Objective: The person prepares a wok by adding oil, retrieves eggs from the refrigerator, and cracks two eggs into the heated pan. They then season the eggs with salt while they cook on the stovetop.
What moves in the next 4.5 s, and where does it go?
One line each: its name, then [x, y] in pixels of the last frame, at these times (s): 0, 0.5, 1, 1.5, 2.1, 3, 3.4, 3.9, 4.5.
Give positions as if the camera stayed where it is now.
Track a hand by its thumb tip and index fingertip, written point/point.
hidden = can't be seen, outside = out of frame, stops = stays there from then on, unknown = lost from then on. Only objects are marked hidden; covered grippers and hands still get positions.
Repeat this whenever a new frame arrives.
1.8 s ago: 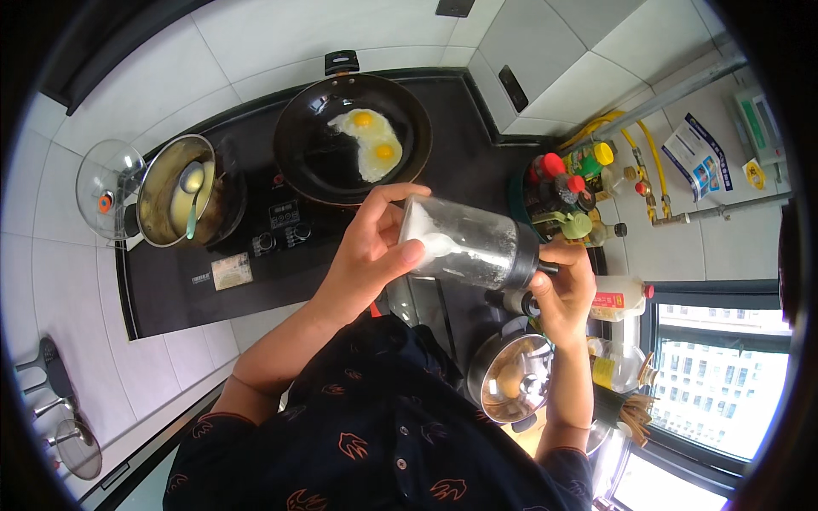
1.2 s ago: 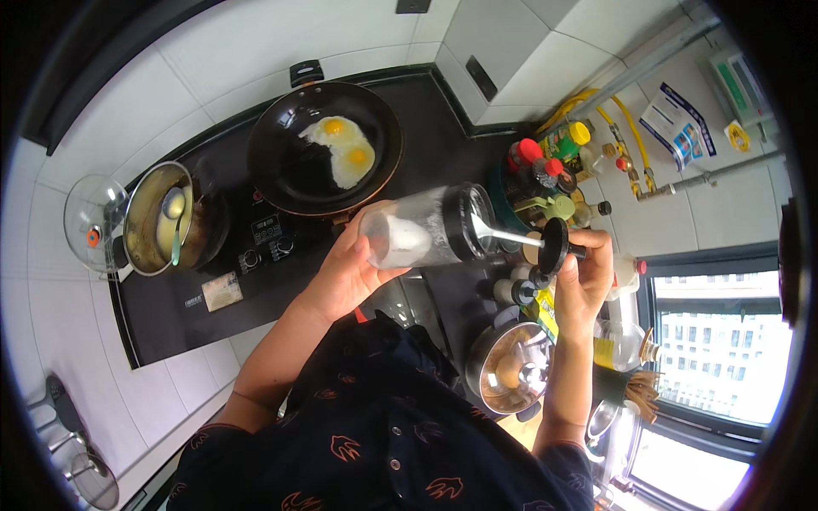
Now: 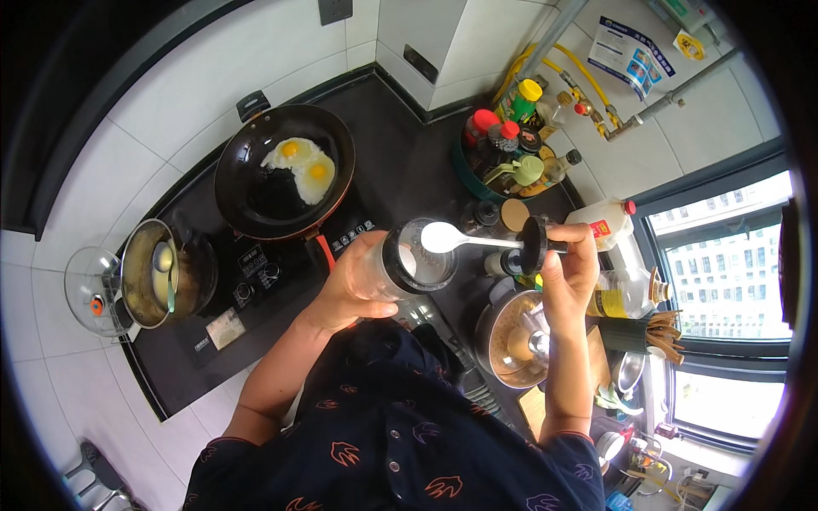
clear glass salt jar: [401, 261] [416, 267] [438, 247] stops
black jar lid with attached white spoon: [529, 245] [532, 258] [551, 266] [540, 264] [501, 216] [423, 223] [385, 187] [332, 174] [345, 178]
left hand: [393, 313]/[395, 236] [421, 302]/[409, 238] [447, 267]/[426, 234] [442, 258]/[423, 229] [400, 235]/[415, 220] [326, 184]/[347, 173] [264, 199]/[288, 183] [247, 193]/[271, 178] [262, 189]/[286, 177]
right hand: [535, 258]/[542, 234] [544, 264]/[549, 246] [559, 270]/[560, 263] [549, 269]/[551, 264] [506, 218]/[508, 212] [429, 231]/[439, 227] [389, 188]/[395, 182] [334, 180]/[343, 165] [346, 188]/[356, 169]

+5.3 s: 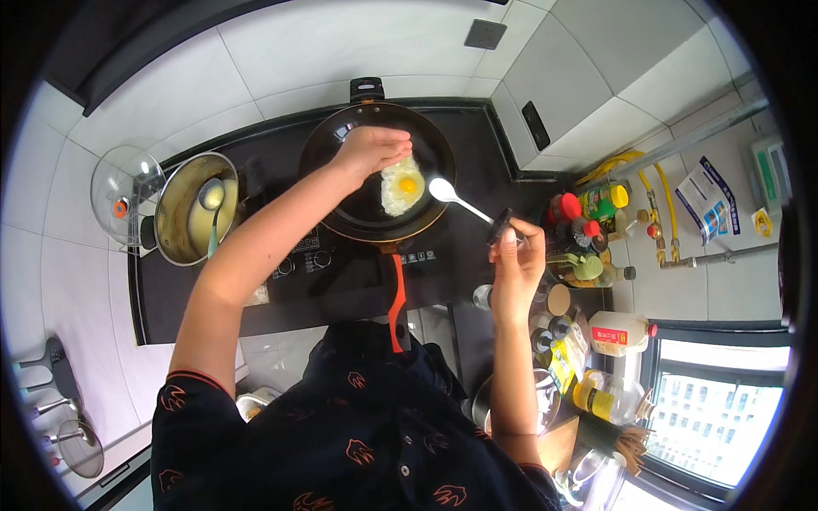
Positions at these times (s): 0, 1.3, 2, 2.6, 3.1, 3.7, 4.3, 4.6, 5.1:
black jar lid with attached white spoon: [498, 226] [501, 200] [475, 194] [507, 218] [508, 236] [530, 312] [512, 302] [502, 297] [502, 297]
left hand: [402, 145]/[406, 138] [401, 132]/[415, 114] [422, 161]/[432, 170] [406, 150]/[412, 148] [405, 152]/[420, 147] [389, 146]/[411, 128] [437, 118]/[437, 132] [405, 96]/[411, 110] [363, 81]/[369, 100]
right hand: [506, 232]/[508, 224] [507, 205]/[511, 201] [476, 203]/[488, 194] [511, 222]/[514, 217] [515, 242]/[519, 238] [532, 315]/[540, 314] [497, 277]/[509, 254] [392, 160]/[396, 116] [368, 164]/[374, 152]

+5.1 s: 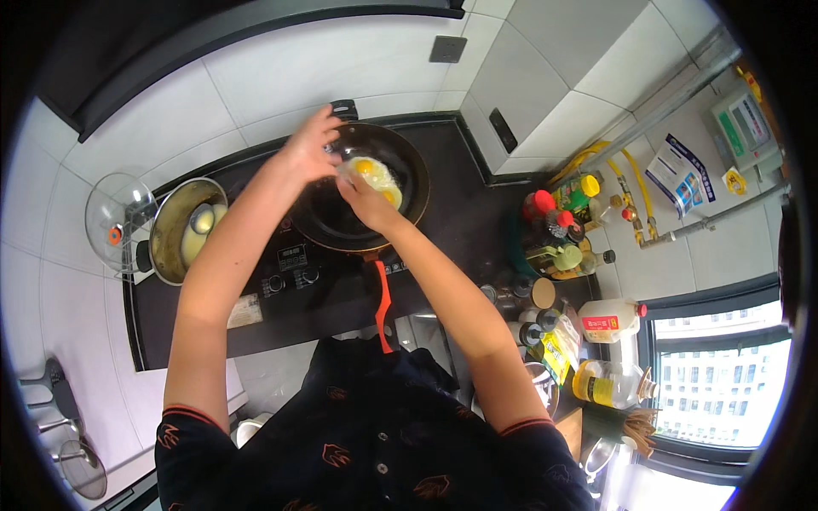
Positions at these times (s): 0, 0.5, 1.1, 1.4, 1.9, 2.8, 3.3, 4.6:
left hand: [331, 103]/[338, 121] [338, 89]/[375, 107] [319, 75]/[336, 84] [359, 86]/[355, 71] [264, 265]/[263, 241] [321, 278]/[305, 272] [341, 325]/[327, 315] [292, 301]/[266, 275]
right hand: [341, 180]/[347, 169] [340, 152]/[350, 114] [356, 181]/[372, 141] [382, 140]/[409, 108] [450, 299]/[457, 280] [437, 312]/[438, 299] [430, 313]/[430, 299] unknown

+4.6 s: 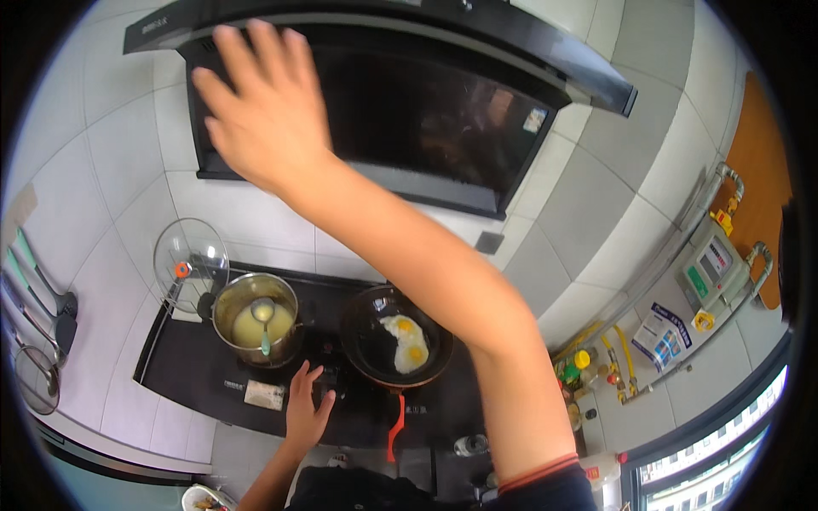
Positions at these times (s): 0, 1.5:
left hand: [333, 395]/[320, 370] [305, 336]/[298, 303]
right hand: [217, 117]/[208, 73] [414, 478]/[419, 468]

